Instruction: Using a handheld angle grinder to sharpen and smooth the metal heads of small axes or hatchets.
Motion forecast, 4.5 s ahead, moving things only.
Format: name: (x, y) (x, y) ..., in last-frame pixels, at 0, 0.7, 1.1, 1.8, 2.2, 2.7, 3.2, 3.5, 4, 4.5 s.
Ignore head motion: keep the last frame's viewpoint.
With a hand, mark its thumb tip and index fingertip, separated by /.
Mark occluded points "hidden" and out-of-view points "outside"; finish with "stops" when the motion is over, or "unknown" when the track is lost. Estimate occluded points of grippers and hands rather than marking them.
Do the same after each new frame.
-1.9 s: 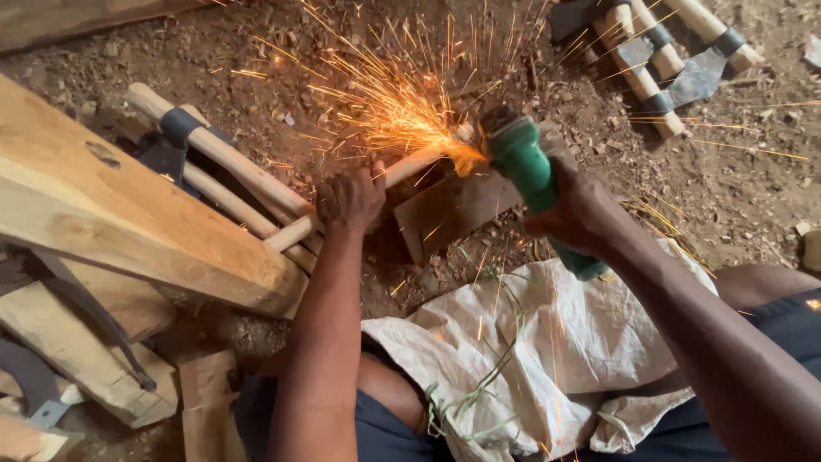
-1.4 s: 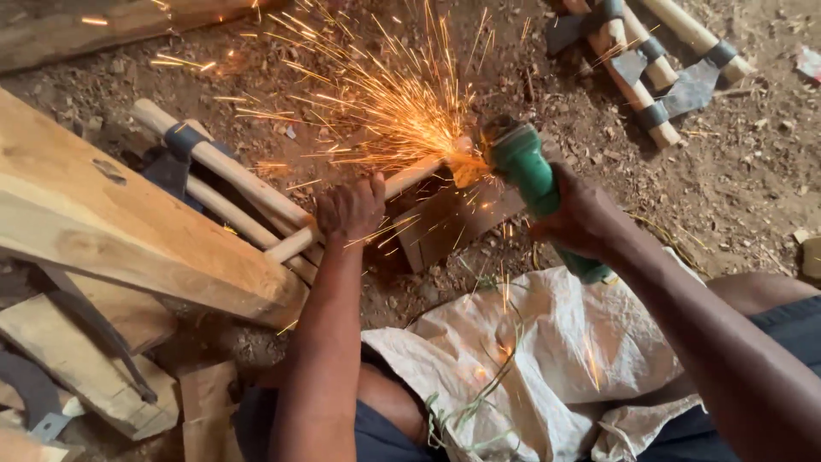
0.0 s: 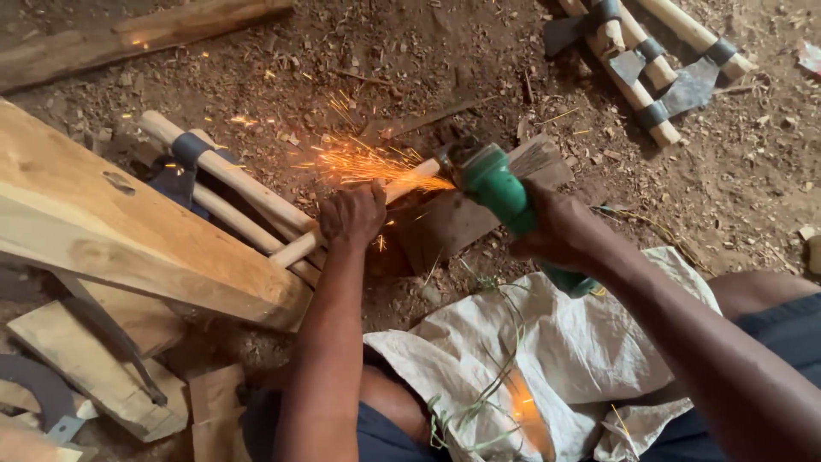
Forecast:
green angle grinder: (507, 203) (545, 185) (514, 207) (541, 195) (561, 195) (634, 174) (554, 186) (540, 193) (541, 195) (524, 214)
wooden-handled hatchet: (391, 193) (393, 191) (391, 195) (394, 191) (396, 203) (403, 197) (476, 265) (474, 271) (482, 274) (478, 278)
left hand: (380, 180)/(365, 208) (378, 180)/(369, 202) (380, 183)/(368, 206) (379, 181)/(370, 205) (383, 199)/(367, 207) (379, 211)/(355, 232) (470, 319)/(444, 310) (472, 322)/(452, 311) (461, 323)/(455, 316) (458, 323)/(451, 315)
right hand: (514, 252)/(514, 189) (541, 230)/(545, 178) (518, 253)/(517, 199) (539, 241)/(542, 185) (559, 234)/(562, 172) (626, 229)/(649, 158) (558, 244)/(565, 161) (548, 248)/(545, 172) (550, 250)/(538, 182) (548, 258)/(529, 189)

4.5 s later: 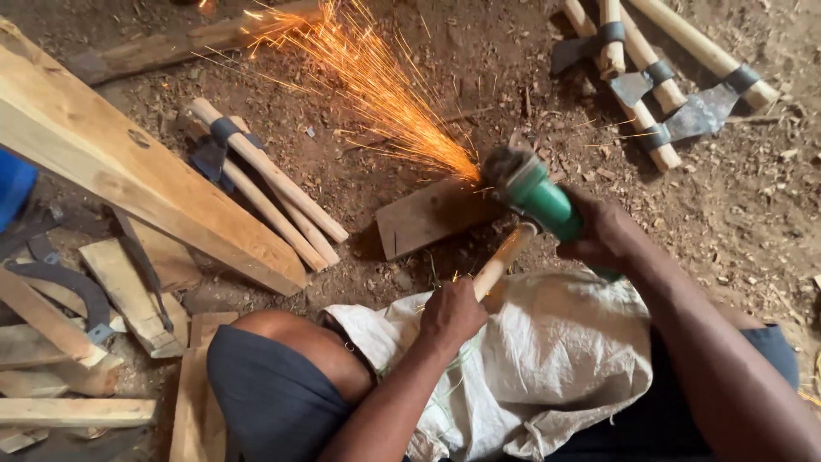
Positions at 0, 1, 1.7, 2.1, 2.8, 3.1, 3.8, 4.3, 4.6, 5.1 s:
green angle grinder: (545, 205) (556, 193) (546, 204) (561, 190) (576, 171) (548, 205) (551, 209) (559, 194) (554, 198) (541, 205)
right hand: (565, 249)/(553, 182) (559, 244)/(562, 186) (556, 250)/(558, 188) (559, 240)/(564, 189) (569, 226)/(578, 176) (569, 252)/(555, 190) (566, 251)/(562, 186) (563, 244)/(562, 186) (558, 247)/(558, 192) (556, 247)/(552, 193)

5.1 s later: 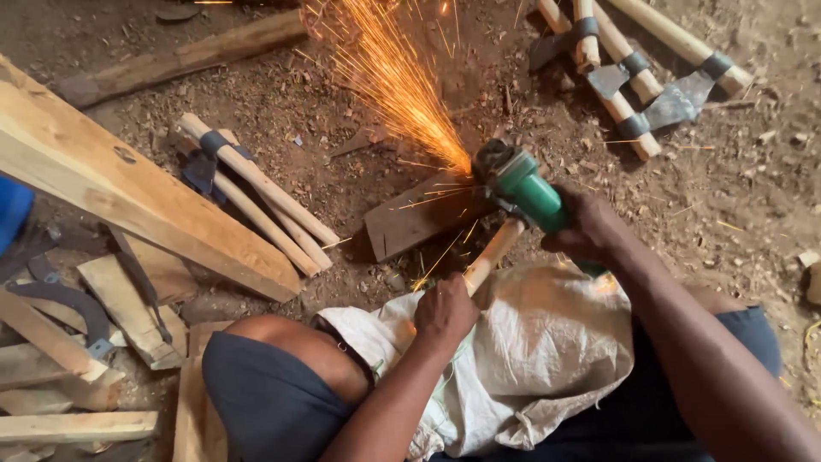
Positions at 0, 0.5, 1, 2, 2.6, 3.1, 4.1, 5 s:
green angle grinder: (535, 200) (542, 185) (554, 189) (593, 174) (567, 175) (546, 192) (531, 192) (536, 191)
wooden-handled hatchet: (488, 261) (484, 259) (488, 258) (384, 168) (410, 181) (411, 180) stops
left hand: (467, 299)/(458, 289) (464, 297)/(457, 292) (466, 301)/(458, 294) (352, 195)/(345, 172) (378, 190)/(380, 190) (379, 191)/(383, 191) (383, 194)/(385, 196) (388, 196)/(389, 194)
right hand: (550, 240)/(546, 188) (549, 234)/(547, 188) (559, 229)/(557, 180) (589, 223)/(613, 160) (561, 215)/(580, 150) (539, 229)/(556, 163) (530, 233)/(542, 169) (533, 232)/(543, 168)

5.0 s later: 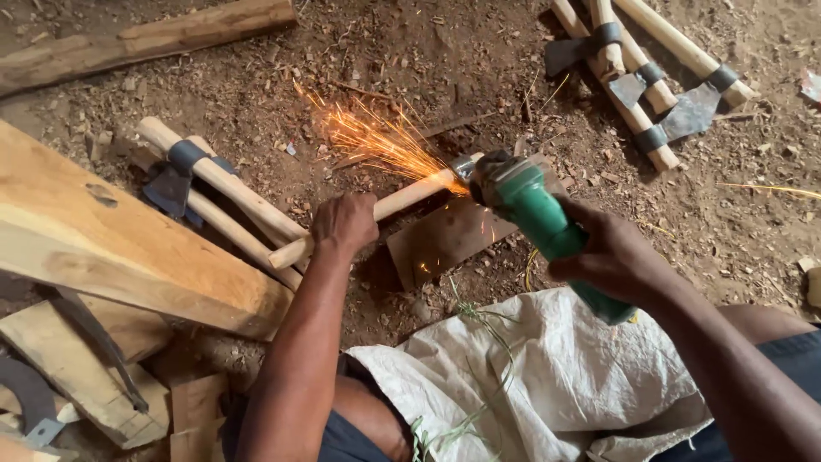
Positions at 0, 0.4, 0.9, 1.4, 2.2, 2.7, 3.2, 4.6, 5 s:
green angle grinder: (545, 225) (578, 219) (616, 206) (550, 219) (515, 237) (524, 219) (520, 234) (534, 218) (534, 225)
wooden-handled hatchet: (395, 203) (392, 202) (390, 210) (463, 300) (457, 309) stops
left hand: (362, 219)/(363, 215) (356, 219)/(357, 218) (362, 262)/(349, 247) (464, 345)/(452, 343) (458, 335)/(447, 340) (450, 337)/(442, 333) (450, 334)/(443, 326) (451, 340)/(442, 332) (457, 339)/(445, 337)
right hand: (546, 273)/(550, 198) (573, 264)/(584, 194) (609, 252)/(626, 180) (556, 272)/(560, 190) (539, 290)/(525, 216) (537, 279)/(531, 200) (531, 285)/(527, 205) (538, 276)/(537, 204) (535, 276)/(533, 211)

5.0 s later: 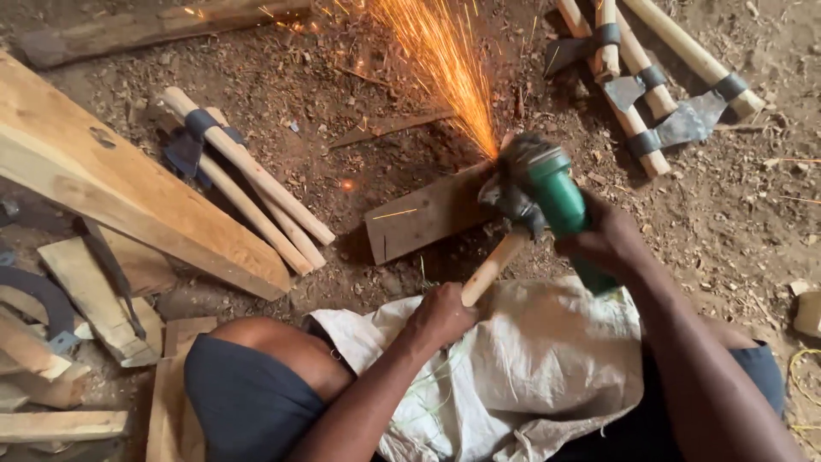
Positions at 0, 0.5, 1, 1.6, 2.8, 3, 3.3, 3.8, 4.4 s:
green angle grinder: (561, 203) (612, 159) (518, 200) (538, 191) (740, 178) outside outside (819, 186) (817, 204)
wooden-handled hatchet: (481, 280) (404, 180) (378, 174) (386, 173) (201, 200) stops
wooden-handled hatchet: (605, 21) (605, 21) (605, 21) (605, 21) (605, 21) (605, 21) (605, 21) (605, 21) (632, 1)
left hand: (477, 304)/(465, 302) (361, 211)/(349, 190) (337, 184)/(343, 167) (346, 186)/(350, 181) (426, 155)/(420, 134) (552, 136)/(552, 128) (625, 92)/(593, 92) (580, 34)/(579, 43) (602, 82)/(608, 24)
right hand: (557, 249)/(562, 190) (594, 208)/(630, 153) (523, 243)/(529, 177) (538, 235)/(550, 173) (698, 213)/(720, 178) (771, 223)/(804, 195) (789, 229)/(819, 209) (767, 214)/(785, 194) (761, 229)/(787, 212)

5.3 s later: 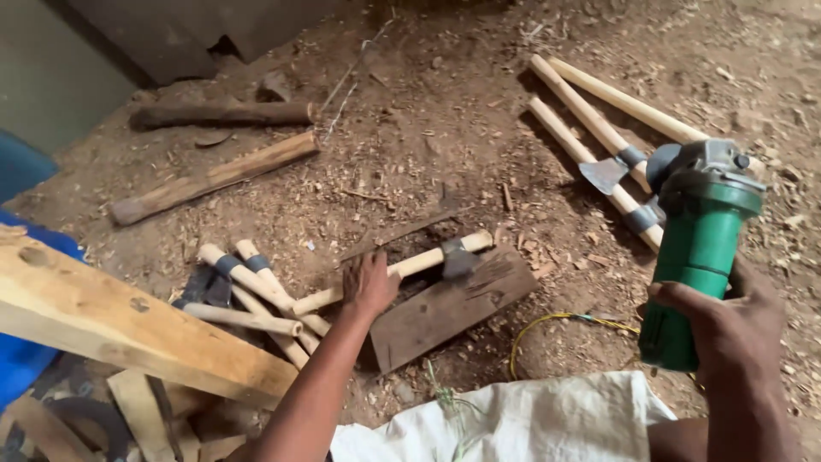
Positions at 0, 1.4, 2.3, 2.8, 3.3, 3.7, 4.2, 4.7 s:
green angle grinder: (697, 250) hidden (577, 296) (566, 290) (556, 291) (551, 291) (544, 292) (579, 272)
wooden-handled hatchet: (410, 267) (443, 292) (450, 296) stops
left hand: (396, 271)/(381, 257) (416, 317)/(405, 314) (414, 316)/(419, 306) (419, 315)/(423, 307) stops

